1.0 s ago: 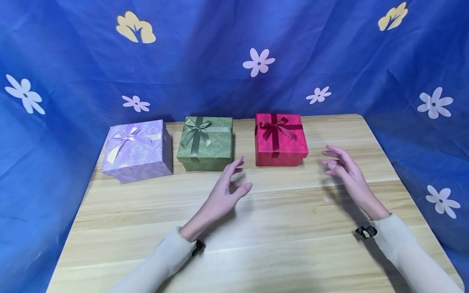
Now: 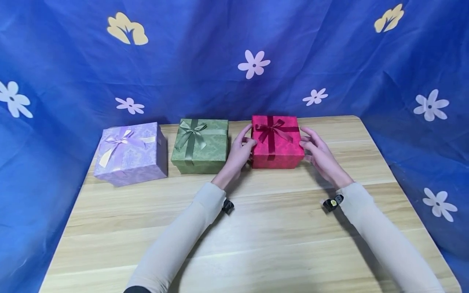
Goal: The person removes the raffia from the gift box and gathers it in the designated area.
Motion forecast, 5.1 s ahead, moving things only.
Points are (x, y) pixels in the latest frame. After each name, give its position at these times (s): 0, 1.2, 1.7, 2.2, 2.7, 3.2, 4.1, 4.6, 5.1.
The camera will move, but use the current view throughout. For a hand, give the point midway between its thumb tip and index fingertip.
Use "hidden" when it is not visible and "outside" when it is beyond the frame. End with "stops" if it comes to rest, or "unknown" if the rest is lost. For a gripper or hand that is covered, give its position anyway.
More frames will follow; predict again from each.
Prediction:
red gift box lid: (277, 138) (279, 132) (284, 135) (290, 146) (296, 165) (286, 186) (278, 191) stops
left hand: (242, 131) (242, 127) (246, 136) (249, 149) (246, 163) (247, 183) (243, 195) (243, 189) (245, 159)
right hand: (291, 135) (291, 129) (297, 137) (306, 149) (306, 169) (302, 185) (290, 193) (292, 189) (292, 144)

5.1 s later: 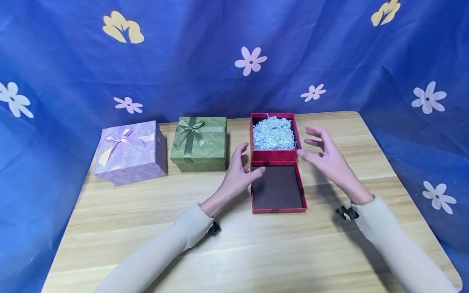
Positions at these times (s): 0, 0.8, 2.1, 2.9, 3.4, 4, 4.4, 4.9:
light blue raffia bunch: (274, 134) (270, 133) (266, 134) (273, 125) (292, 117) (327, 113) (331, 117) (326, 118)
left hand: (244, 155) (249, 138) (249, 137) stops
right hand: (291, 139) (255, 130) (250, 132) (264, 116) (286, 102) (322, 98) (334, 103) (326, 106)

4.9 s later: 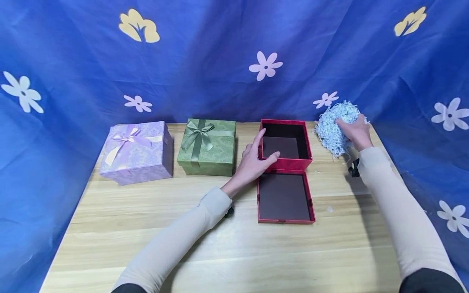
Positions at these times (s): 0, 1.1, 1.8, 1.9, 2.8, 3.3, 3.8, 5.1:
left hand: (260, 140) (258, 140) (248, 135) (243, 133) (188, 128) (174, 127) (172, 132) (171, 126)
right hand: (339, 116) (338, 119) (331, 125) (324, 125) (264, 130) (231, 137) (218, 136) (218, 129)

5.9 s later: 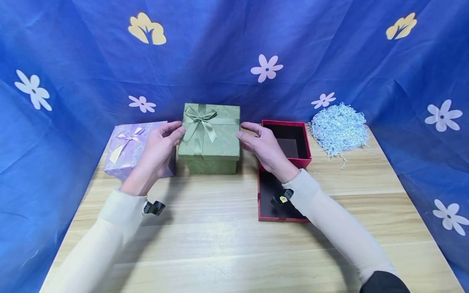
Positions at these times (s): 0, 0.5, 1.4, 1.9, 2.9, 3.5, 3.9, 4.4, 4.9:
green gift box lid: (210, 131) (212, 139) (206, 157) (205, 182) (206, 196) stops
left hand: (171, 125) (171, 137) (165, 166) (159, 172) (166, 196) (168, 197) (168, 183) (179, 159) (184, 144)
right hand: (228, 129) (229, 140) (228, 160) (226, 173) (217, 199) (216, 198) (219, 171) (206, 135) (195, 134)

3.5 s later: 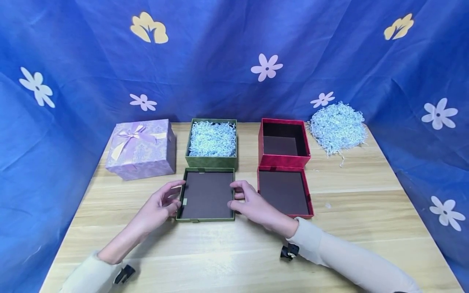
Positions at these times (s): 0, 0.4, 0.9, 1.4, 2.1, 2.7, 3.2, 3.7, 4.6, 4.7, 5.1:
light blue raffia bunch: (213, 139) (213, 139) (213, 139) (213, 139) (202, 136) (199, 134) (198, 136) (199, 136) (200, 133) (200, 132) (202, 126)
left hand: (169, 194) (169, 180) (180, 156) (185, 142) (188, 140) (191, 139) (190, 138) (188, 140) (187, 146) stops
right hand: (217, 195) (219, 168) (207, 132) (196, 132) (198, 136) (186, 138) (184, 140) (187, 138) (190, 128) (190, 127) (191, 117)

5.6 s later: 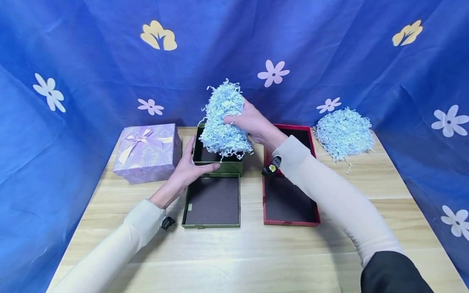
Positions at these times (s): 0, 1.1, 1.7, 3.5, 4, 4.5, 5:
light blue raffia bunch: (224, 120) (291, 121) (333, 131) hidden (359, 157) stops
right hand: (213, 107) (292, 111) (323, 125) unknown

